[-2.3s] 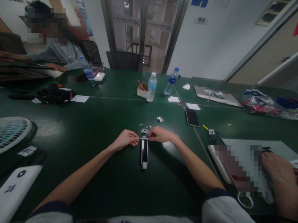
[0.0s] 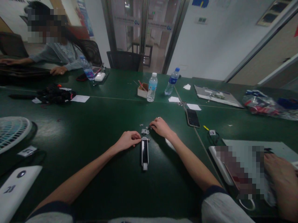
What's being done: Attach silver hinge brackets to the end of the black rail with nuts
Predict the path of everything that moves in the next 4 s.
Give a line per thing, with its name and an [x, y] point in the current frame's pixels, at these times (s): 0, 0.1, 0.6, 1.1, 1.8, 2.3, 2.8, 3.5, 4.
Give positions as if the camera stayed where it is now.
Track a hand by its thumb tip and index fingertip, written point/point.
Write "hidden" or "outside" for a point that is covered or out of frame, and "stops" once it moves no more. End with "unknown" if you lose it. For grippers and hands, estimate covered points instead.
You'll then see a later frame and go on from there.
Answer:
small silver nut: [150, 127] [150, 127] [152, 128] [151, 131] [143, 136] [142, 136] [141, 137] [139, 140] hidden
right hand: [152, 126]/[150, 126] [152, 126]/[150, 126] [153, 128]/[153, 128] [152, 130]/[153, 131] [144, 137]/[145, 139] [142, 137]/[144, 136] [142, 139]/[143, 138] [151, 140]/[150, 141] [150, 140]/[150, 141]

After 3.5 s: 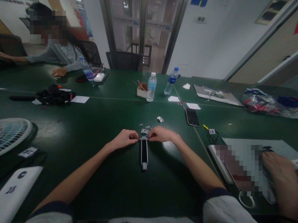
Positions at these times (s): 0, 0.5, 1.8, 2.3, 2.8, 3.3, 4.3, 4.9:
silver hinge bracket: [145, 131] [145, 131] [145, 131] [145, 131] [145, 131] [145, 131] [143, 130] [154, 120]
left hand: [138, 141]/[139, 139] [140, 140]/[141, 139] [139, 135]/[140, 133] [140, 134]/[140, 132] [137, 141]/[138, 140] [138, 140]/[138, 140] stops
right hand: [150, 140]/[150, 141] [150, 140]/[150, 141] [142, 131]/[142, 132] [139, 132]/[141, 130] [152, 140]/[151, 140] [152, 139]/[151, 141] [143, 133]/[143, 133] [156, 121]/[156, 122]

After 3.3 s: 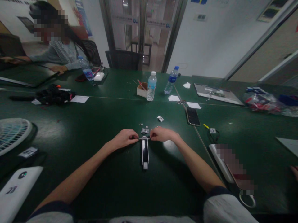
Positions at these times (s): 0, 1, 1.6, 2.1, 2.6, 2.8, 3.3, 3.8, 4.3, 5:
silver hinge bracket: [145, 131] [143, 130] [154, 120] stops
small silver nut: [147, 126] [147, 126] [147, 126] [147, 127] [146, 130] [140, 132] [137, 136] [139, 139] hidden hidden
left hand: [138, 140]/[138, 140] [140, 140]/[140, 140] [140, 140]/[140, 140] [140, 141]/[140, 139] [139, 137]/[139, 135] [137, 133]/[138, 132] [138, 138]/[137, 137] [138, 140]/[139, 139] [139, 140]/[140, 138] [140, 140]/[140, 138]
right hand: [152, 139]/[151, 140] [143, 133]/[144, 133] [156, 121]/[156, 122] [147, 127]/[148, 128] [147, 131]/[148, 131] [141, 133]/[140, 133] [138, 136]/[140, 134] [151, 140]/[151, 140] stops

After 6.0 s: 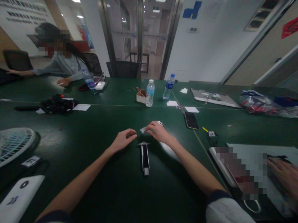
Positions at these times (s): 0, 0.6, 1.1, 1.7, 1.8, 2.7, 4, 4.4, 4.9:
silver hinge bracket: [143, 130] [134, 143] [135, 144] [136, 144] stops
silver hinge bracket: [161, 123] [161, 123] [161, 123] [161, 123] [161, 123] [159, 124] [152, 145] stops
left hand: [137, 137]/[137, 134] [136, 141]/[135, 140] [137, 142]/[135, 142] [137, 142]/[136, 142] [138, 143]/[136, 143] [138, 146]/[138, 145] [139, 147]/[137, 147] [140, 146]/[140, 147] [139, 139]/[139, 137]
right hand: [147, 131]/[145, 131] [150, 142]/[150, 142] [151, 144]/[151, 146] [151, 144]/[151, 146] [151, 145]/[151, 146] [159, 126]/[159, 124] [152, 146]/[151, 146] [151, 146]/[151, 145] [162, 132]/[160, 130]

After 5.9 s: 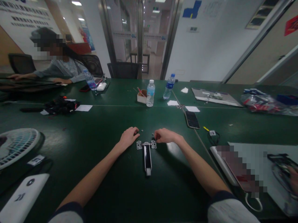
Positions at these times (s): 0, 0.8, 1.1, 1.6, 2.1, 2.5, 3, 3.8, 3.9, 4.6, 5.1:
left hand: [139, 135]/[138, 132] [136, 137]/[136, 138] [135, 140]/[134, 141] [140, 144]/[140, 144] [140, 144]/[140, 144] [141, 145]/[141, 145] [141, 146]/[141, 145] [142, 145]/[142, 145] [142, 145]/[142, 145] [141, 143]/[141, 142] [141, 143]/[141, 142]
right hand: [158, 142]/[155, 140] [160, 140]/[159, 140] [157, 142]/[156, 142] [154, 144]/[153, 144] [154, 145]/[153, 144] [154, 145]/[153, 144] [154, 145]/[152, 144] [153, 144]/[151, 143] [153, 146]/[151, 143] [155, 138]/[153, 136] [154, 135]/[152, 134]

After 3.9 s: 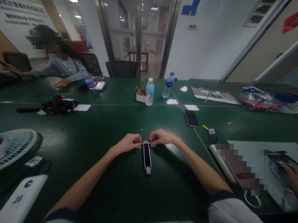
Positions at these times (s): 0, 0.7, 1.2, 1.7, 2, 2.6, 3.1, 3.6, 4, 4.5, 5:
right hand: [153, 145]/[151, 143] [155, 137]/[153, 136] [154, 135]/[152, 134] [153, 141]/[152, 140] stops

